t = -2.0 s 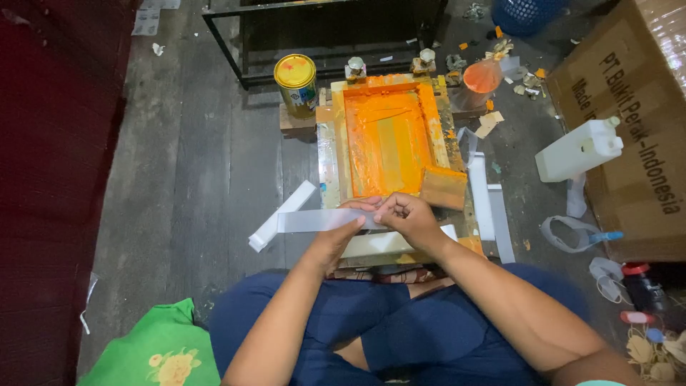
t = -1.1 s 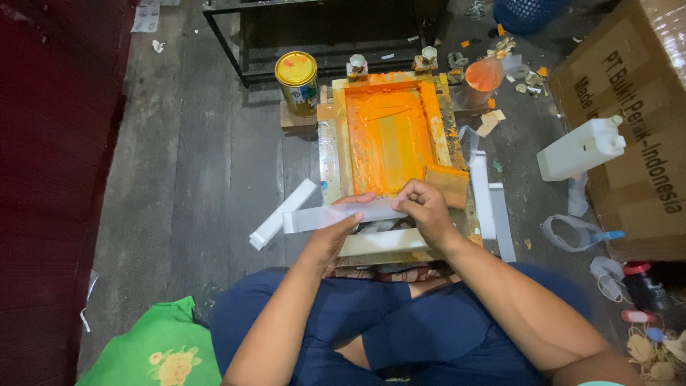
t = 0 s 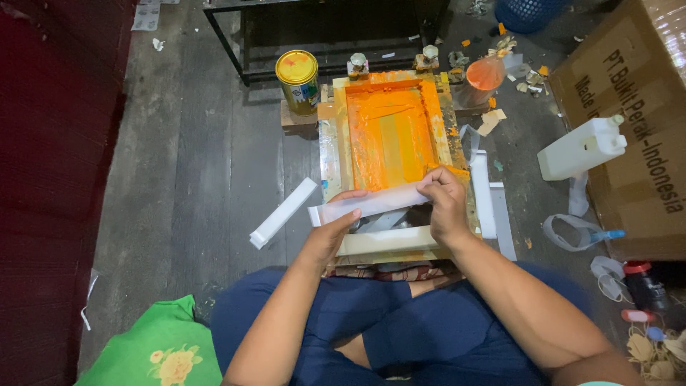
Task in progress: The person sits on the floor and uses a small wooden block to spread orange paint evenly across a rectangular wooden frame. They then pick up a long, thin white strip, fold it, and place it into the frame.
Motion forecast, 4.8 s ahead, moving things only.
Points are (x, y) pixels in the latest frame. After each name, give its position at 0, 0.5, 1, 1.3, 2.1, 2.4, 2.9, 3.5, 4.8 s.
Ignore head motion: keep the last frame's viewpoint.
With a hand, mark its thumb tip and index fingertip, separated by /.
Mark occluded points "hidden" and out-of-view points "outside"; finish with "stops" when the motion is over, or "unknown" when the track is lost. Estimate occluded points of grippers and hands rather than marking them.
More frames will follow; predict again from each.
translucent white strip: (372, 203) (386, 198) (395, 196) (396, 194) (397, 189) (402, 185) (403, 183) (396, 192) (391, 208)
left hand: (364, 210)/(365, 191) (361, 208)/(361, 190) (358, 206)/(361, 191) (358, 205)/(358, 190) (357, 206)/(354, 193) (363, 207)/(360, 198) (371, 213)/(368, 204) (382, 234)/(380, 218) (385, 243)/(384, 230)
right hand: (424, 184)/(426, 185) (436, 180)/(437, 181) (446, 176)/(447, 177) (440, 175)/(440, 176) (399, 202)/(400, 201) (403, 192)/(406, 194) (409, 184)/(412, 188) (406, 187)/(407, 186) (406, 184)/(402, 183)

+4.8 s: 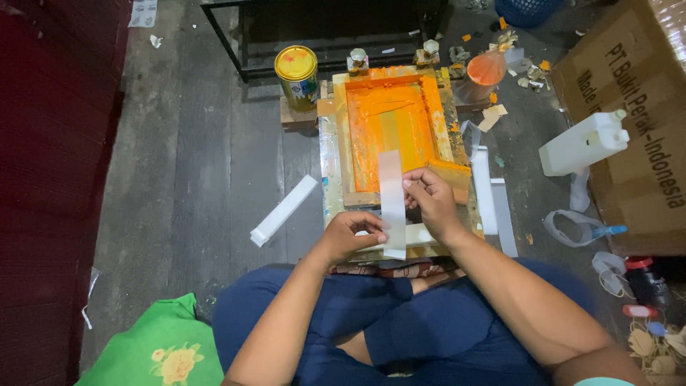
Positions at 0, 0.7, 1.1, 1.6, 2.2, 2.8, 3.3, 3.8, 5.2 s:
translucent white strip: (392, 205) (391, 218) (393, 217) (395, 221) (397, 223) (397, 223) (403, 208) (410, 222) (399, 185)
wooden screen frame with orange paint: (393, 136) (393, 136) (393, 136) (393, 136) (393, 136) (393, 131) (397, 112) (398, 110) (407, 102)
small wooden squeegee block: (451, 180) (451, 180) (446, 181) (446, 181) (446, 180) (448, 173) (465, 133) (468, 127) (472, 121)
left hand: (386, 240)/(385, 227) (382, 239)/(382, 225) (383, 240)/(382, 227) (384, 243)/(384, 230) (386, 246)/(386, 230) (387, 247)/(387, 233) (387, 249)/(387, 236) (391, 260)/(393, 248) (387, 207)/(388, 190)
right hand: (407, 181)/(403, 180) (418, 200)/(414, 170) (427, 202)/(423, 164) (428, 202)/(422, 164) (426, 200)/(417, 166) (429, 194)/(424, 166) (439, 163)/(448, 141) (440, 155)/(448, 132) (439, 151)/(451, 126)

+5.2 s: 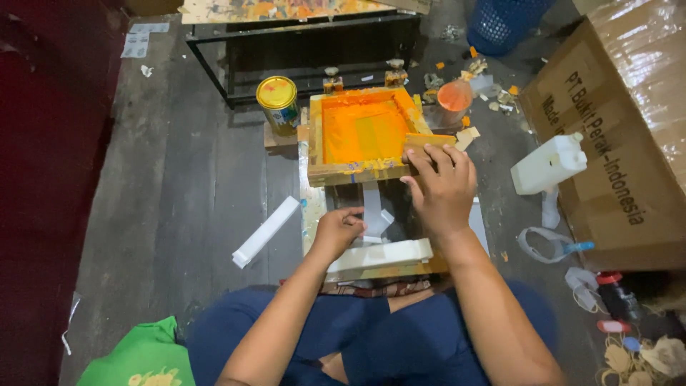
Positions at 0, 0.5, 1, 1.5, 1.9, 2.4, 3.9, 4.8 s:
translucent white strip: (372, 207) (360, 190) (363, 180) (366, 183) (366, 185) (372, 184) stops
left hand: (361, 228)/(363, 212) (354, 224)/(356, 204) (376, 245)/(373, 229) (384, 250)/(376, 230) (385, 254)/(380, 232) (385, 257)/(382, 237) stops
right hand: (403, 176)/(412, 153) (405, 190)/(409, 161) (406, 173)/(415, 147) stops

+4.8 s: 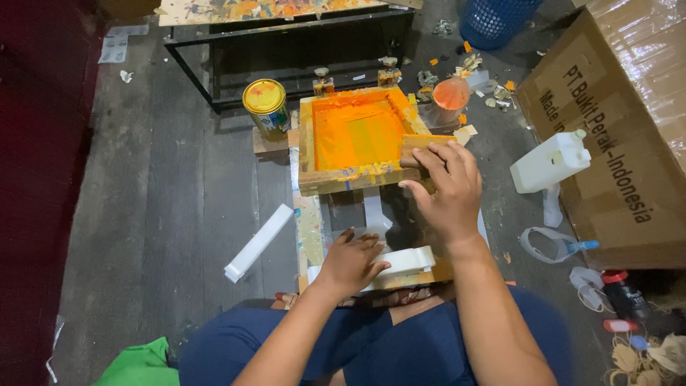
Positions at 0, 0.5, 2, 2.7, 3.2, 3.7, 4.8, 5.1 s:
translucent white strip: (373, 204) (373, 204) (374, 239) stops
wooden screen frame with orange paint: (361, 137) (360, 137) (360, 138) (361, 140) (361, 144) (361, 155) (362, 166) (362, 165)
small wooden squeegee block: (427, 151) (426, 151) (426, 154) (424, 161) (424, 169) (418, 187) (409, 203) (397, 210)
left hand: (389, 264)/(383, 248) (387, 261)/(385, 245) (352, 223)/(310, 196) (346, 220)/(309, 192) (341, 217)/(312, 189) (340, 222)/(326, 194) (342, 236)/(336, 220) (342, 238)/(336, 221)
right hand: (404, 180)/(417, 153) (405, 180)/(417, 152) (405, 183)/(415, 155) (407, 190)/(415, 161) (406, 199)/(412, 164) (403, 218)/(402, 175) (398, 234)/(390, 191) (384, 233)/(375, 197)

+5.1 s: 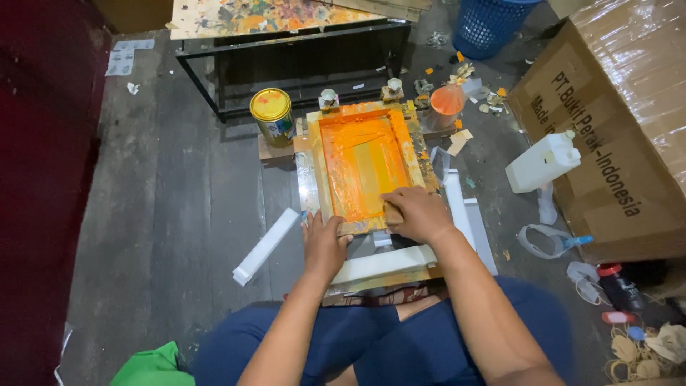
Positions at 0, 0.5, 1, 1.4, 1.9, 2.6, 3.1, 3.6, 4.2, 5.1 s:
small wooden squeegee block: (403, 209) (389, 173) (376, 182) (380, 203) (373, 182) (373, 200) (375, 196) (375, 184) (376, 204) (378, 197)
left hand: (350, 238)/(344, 222) (353, 233)/(342, 222) (350, 214)/(333, 190) (352, 248)/(331, 213) (348, 220)/(329, 192) (352, 241)/(332, 208) (349, 242)/(334, 210) (350, 219)/(330, 190) (353, 258)/(333, 218) (348, 240)/(331, 204)
right hand: (391, 232)/(382, 198) (399, 182)/(379, 169) (380, 193)/(366, 176) (389, 216)/(374, 200) (386, 186)/(370, 181) (386, 217)/(370, 193) (386, 197)/(379, 207) (381, 194)/(366, 172) (386, 202)/(387, 211) (384, 212)/(369, 191)

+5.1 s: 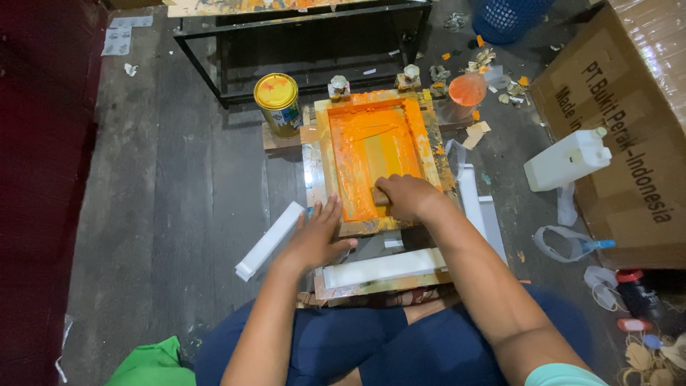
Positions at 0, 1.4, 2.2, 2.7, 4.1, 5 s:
small wooden squeegee block: (390, 195) (392, 196) (390, 193) (386, 182) (389, 177) (389, 190)
left hand: (358, 243)/(340, 202) (361, 265)/(340, 211) (360, 252)/(338, 203) (359, 249)/(338, 202) (357, 233)/(338, 198) (357, 236)/(339, 198)
right hand: (396, 213)/(380, 189) (400, 212)/(379, 186) (396, 202)/(384, 202) (395, 192)/(380, 178) (393, 186)/(379, 165) (393, 191)/(396, 203)

